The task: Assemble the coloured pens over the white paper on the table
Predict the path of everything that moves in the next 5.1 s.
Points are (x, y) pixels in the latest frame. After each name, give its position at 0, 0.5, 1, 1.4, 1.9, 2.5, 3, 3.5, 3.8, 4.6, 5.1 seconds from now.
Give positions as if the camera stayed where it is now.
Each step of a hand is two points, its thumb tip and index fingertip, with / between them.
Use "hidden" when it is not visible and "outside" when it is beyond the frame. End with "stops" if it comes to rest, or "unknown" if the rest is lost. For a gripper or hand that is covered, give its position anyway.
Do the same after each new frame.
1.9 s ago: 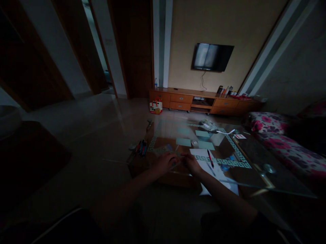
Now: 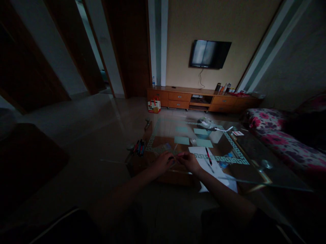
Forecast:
right hand: (177, 158)/(178, 157) (176, 160)/(176, 158) (176, 161)/(176, 160) (176, 161)/(175, 161) (176, 158)/(178, 165) (178, 160)/(178, 159) (177, 158)/(179, 163) (177, 158)/(178, 163) (177, 158)/(177, 161) (182, 153)/(183, 159) (181, 153)/(180, 157)

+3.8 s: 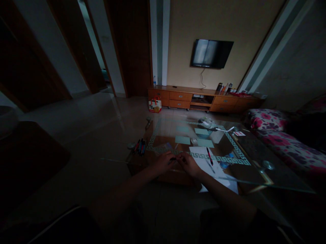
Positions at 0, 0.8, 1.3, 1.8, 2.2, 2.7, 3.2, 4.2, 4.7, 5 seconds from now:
blue and black marker pen: (175, 159) (176, 157) (174, 154) (179, 157) (179, 157) (179, 158) (179, 158) (175, 155) (185, 148) (210, 148)
left hand: (175, 162)/(176, 160) (173, 160)/(173, 160) (175, 159)/(173, 159) (177, 171)/(180, 161) (176, 173)/(179, 163) (176, 173)/(180, 164) (176, 173)/(180, 164) (174, 169)/(174, 161) stops
right hand: (178, 158)/(178, 160) (183, 152)/(184, 158) (182, 153)/(181, 156) (182, 152)/(183, 156) (181, 153)/(181, 157) (180, 154)/(181, 159) (180, 154)/(181, 159) (177, 159)/(179, 157) (186, 154)/(186, 152) (214, 153)/(212, 151)

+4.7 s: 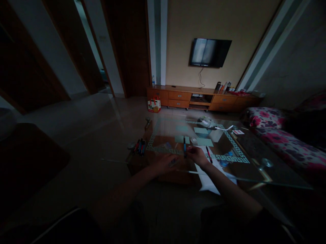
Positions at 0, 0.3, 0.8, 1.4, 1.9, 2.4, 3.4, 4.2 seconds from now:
blue and black marker pen: (185, 148) (210, 146) (211, 155) (211, 155) hidden hidden hidden (211, 155)
red and black marker pen: (136, 146) (136, 146) (136, 146) (136, 146) (136, 146) (136, 146) hidden (165, 146)
left hand: (176, 170)/(177, 160) (175, 167)/(176, 163) (175, 167)/(175, 164) (170, 161)/(170, 159) (148, 147)/(149, 145) (137, 147)/(137, 147) unknown
right hand: (186, 153)/(186, 151) (214, 152)/(212, 150) (214, 157)/(212, 159) (215, 157)/(213, 156) (211, 153)/(211, 151) (209, 152)/(209, 151) (199, 151)/(198, 149) (190, 155)/(189, 153)

